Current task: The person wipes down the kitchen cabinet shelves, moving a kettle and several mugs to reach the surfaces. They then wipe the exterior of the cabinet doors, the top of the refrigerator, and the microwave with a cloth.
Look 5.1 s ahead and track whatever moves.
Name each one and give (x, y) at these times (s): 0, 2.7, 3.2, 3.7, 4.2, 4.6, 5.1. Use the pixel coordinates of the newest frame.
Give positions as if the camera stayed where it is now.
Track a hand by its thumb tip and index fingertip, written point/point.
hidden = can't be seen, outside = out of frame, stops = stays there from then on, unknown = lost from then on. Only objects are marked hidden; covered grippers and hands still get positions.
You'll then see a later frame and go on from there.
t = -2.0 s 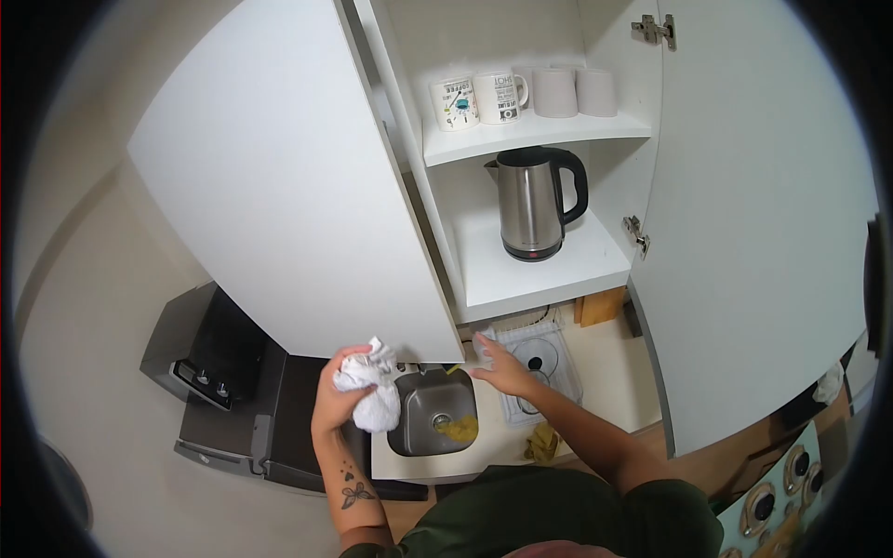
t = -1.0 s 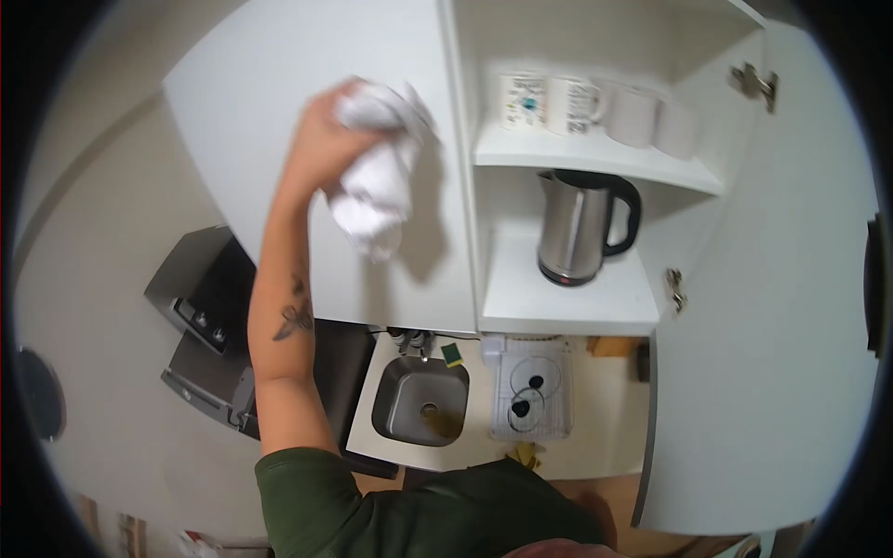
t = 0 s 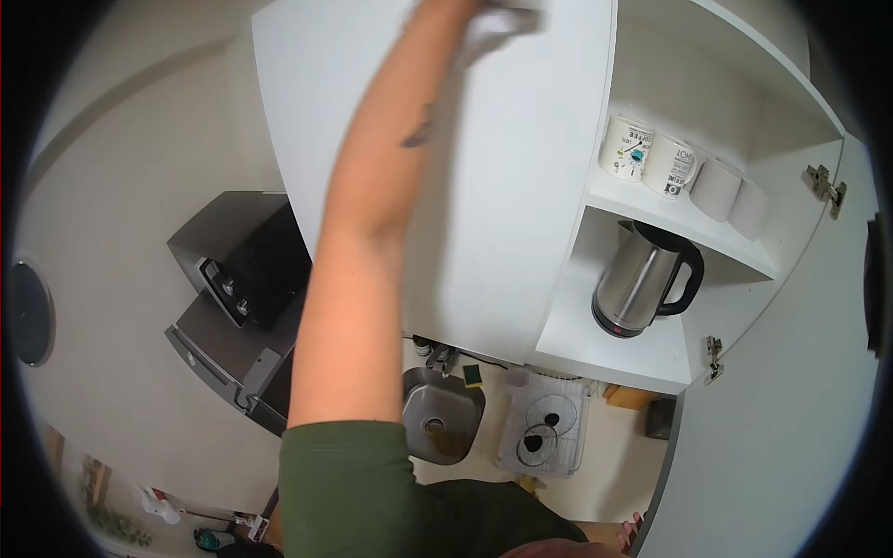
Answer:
white cleaning cloth: hidden (626, 94) (596, 430) (773, 184) (491, 338) (505, 207) (408, 273)

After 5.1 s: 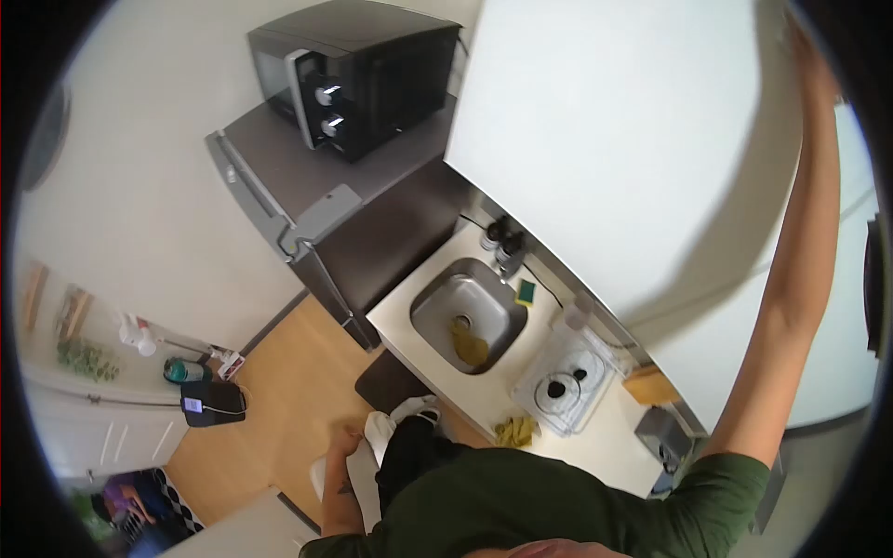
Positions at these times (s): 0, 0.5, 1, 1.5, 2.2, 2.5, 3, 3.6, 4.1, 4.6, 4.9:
white cleaning cloth: (592, 182) (484, 182) (641, 357) (501, 441) (404, 265) (382, 176) (458, 118) (381, 81) (439, 43) (430, 101) (352, 161)
left hand: (361, 434)/(355, 428) (384, 431)/(383, 428) (359, 453)/(359, 456) (476, 437)/(472, 417) (356, 281)/(333, 256) (310, 217)/(287, 197) (308, 220)/(288, 198) (307, 220)/(288, 200) (306, 221)/(291, 203) (306, 222)/(289, 202) (309, 218)/(283, 199)

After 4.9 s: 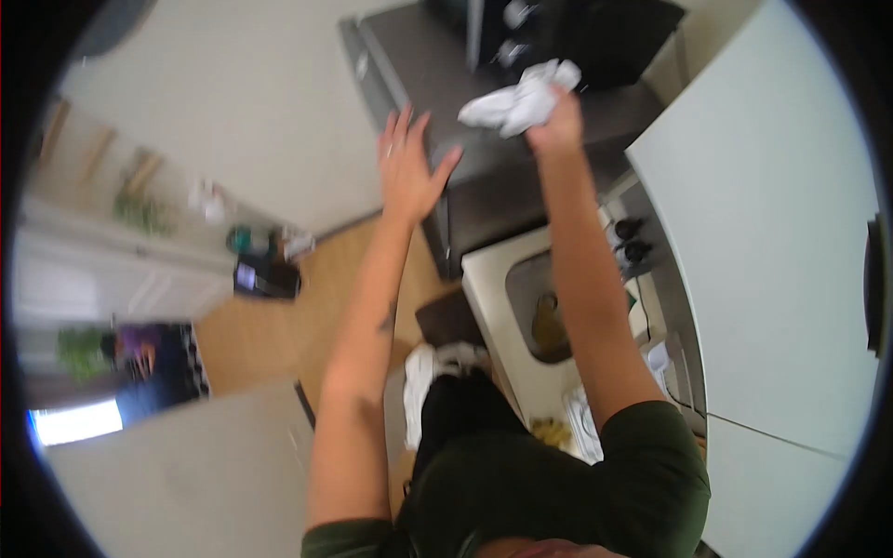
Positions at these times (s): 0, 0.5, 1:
white cleaning cloth: (523, 100) (537, 329) (510, 359)
left hand: (453, 150)/(426, 116) (355, 407)/(330, 404) (359, 429)/(331, 423)
right hand: (560, 79)/(555, 72) (540, 312)/(535, 309) (500, 357)/(501, 347)

